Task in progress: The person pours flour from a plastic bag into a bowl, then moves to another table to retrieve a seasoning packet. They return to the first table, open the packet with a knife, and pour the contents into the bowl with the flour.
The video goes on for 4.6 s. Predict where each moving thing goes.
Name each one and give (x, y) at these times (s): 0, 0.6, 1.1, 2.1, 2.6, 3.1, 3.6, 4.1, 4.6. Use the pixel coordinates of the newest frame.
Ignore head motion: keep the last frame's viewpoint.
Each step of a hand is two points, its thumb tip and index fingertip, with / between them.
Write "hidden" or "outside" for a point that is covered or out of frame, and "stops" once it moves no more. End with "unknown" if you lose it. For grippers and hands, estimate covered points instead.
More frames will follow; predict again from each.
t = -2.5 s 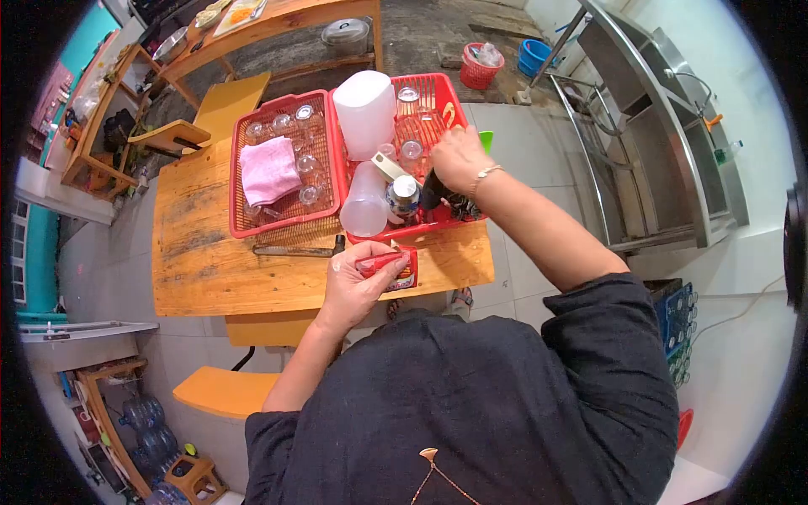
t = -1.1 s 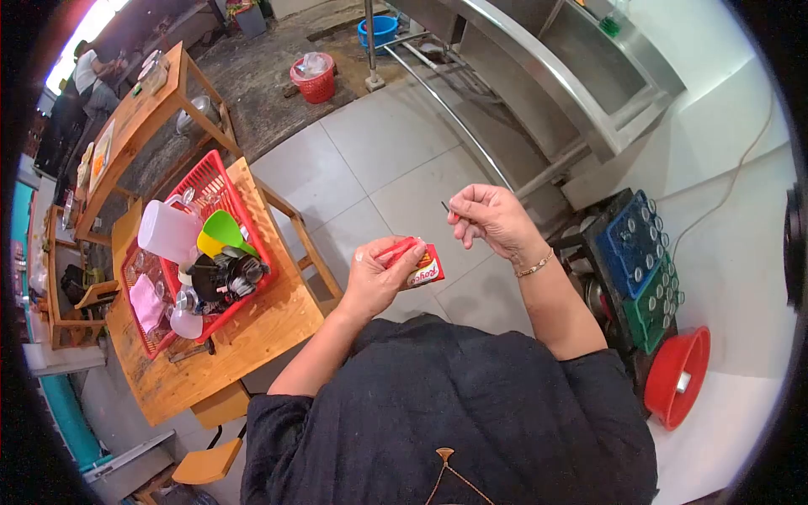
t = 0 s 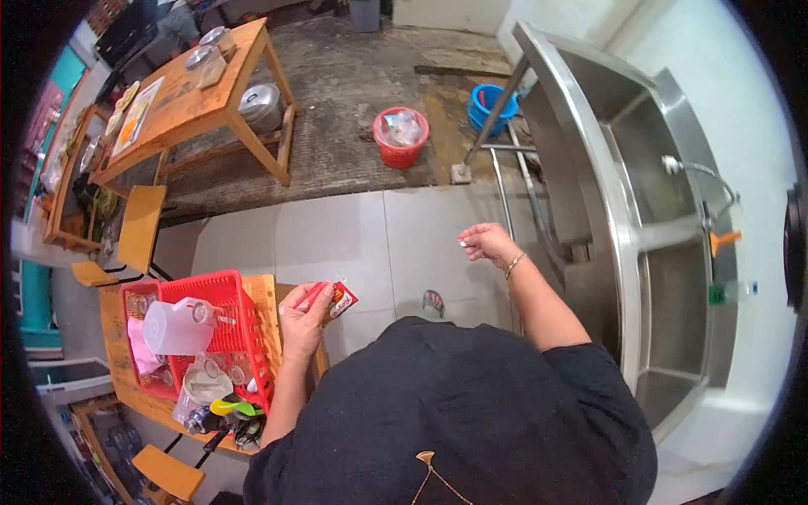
red seasoning packet: (333, 299) (259, 155) (256, 121) (195, 99) (158, 128) (132, 144) (100, 165) (95, 165) (85, 182)
small cut-off packet strip: (462, 244) (423, 126) hidden hidden hidden hidden hidden hidden hidden
left hand: (329, 288)/(330, 289) (253, 146)/(255, 150) (249, 116)/(250, 120) (198, 93)/(199, 96) (157, 120)/(159, 122) (132, 135)/(132, 137) (101, 160)/(102, 158) (97, 160)/(98, 160) (86, 177)/(87, 177)
right hand: (464, 240)/(461, 239) (424, 122)/(421, 121) (418, 106)/(420, 111) (224, 83)/(221, 94) (169, 122)/(168, 126) (139, 139)/(142, 141) (105, 159)/(107, 163) (103, 133)/(108, 139) (90, 145)/(95, 149)

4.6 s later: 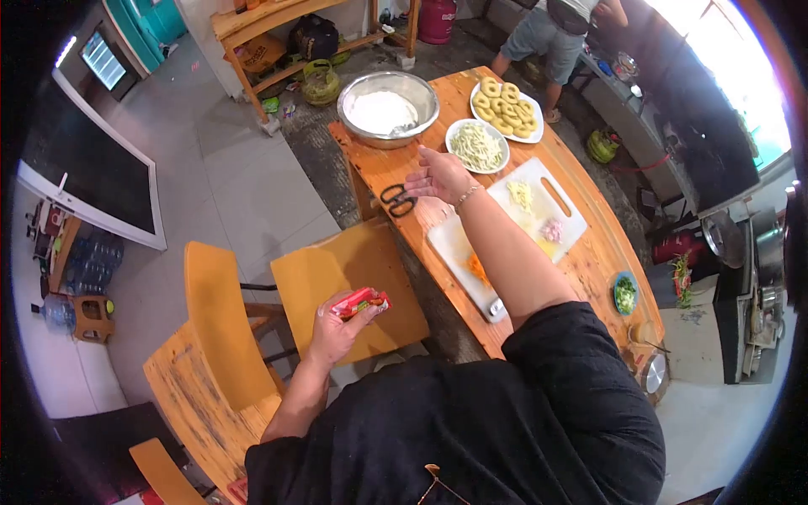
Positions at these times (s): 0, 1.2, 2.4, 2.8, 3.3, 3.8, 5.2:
red seasoning packet: (361, 303) (374, 241) (561, 338) (572, 349) stops
steel bowl of flour: (388, 109) (535, 269) (548, 355) (565, 363) stops
left hand: (376, 308)/(375, 298) (388, 244)/(389, 231) (558, 352)/(565, 335) (561, 356)/(567, 344) (567, 349)/(564, 343) (565, 352)/(568, 349) (566, 351)/(572, 348)
right hand: (422, 146)/(420, 164) (565, 321)/(564, 320) (579, 394)/(581, 385) (595, 378)/(607, 360) (581, 357)/(584, 350) stops

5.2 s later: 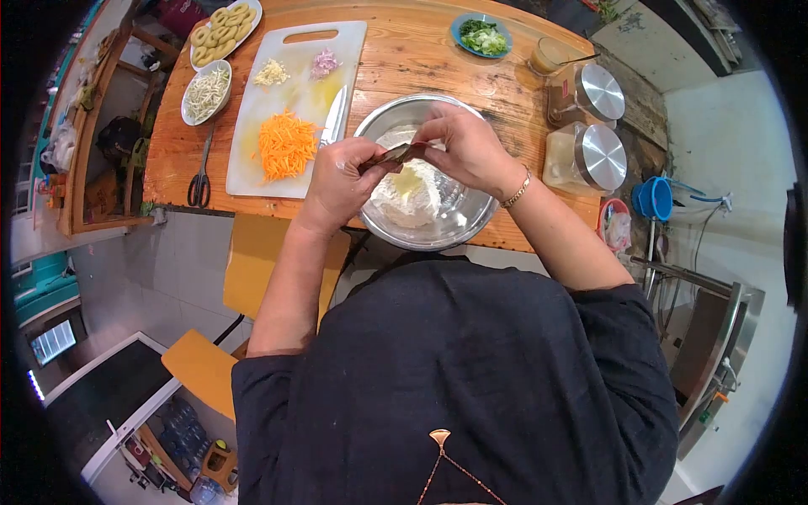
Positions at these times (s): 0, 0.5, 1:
right hand: (423, 151)/(423, 143) (417, 161)/(411, 158) (426, 160)/(425, 157)

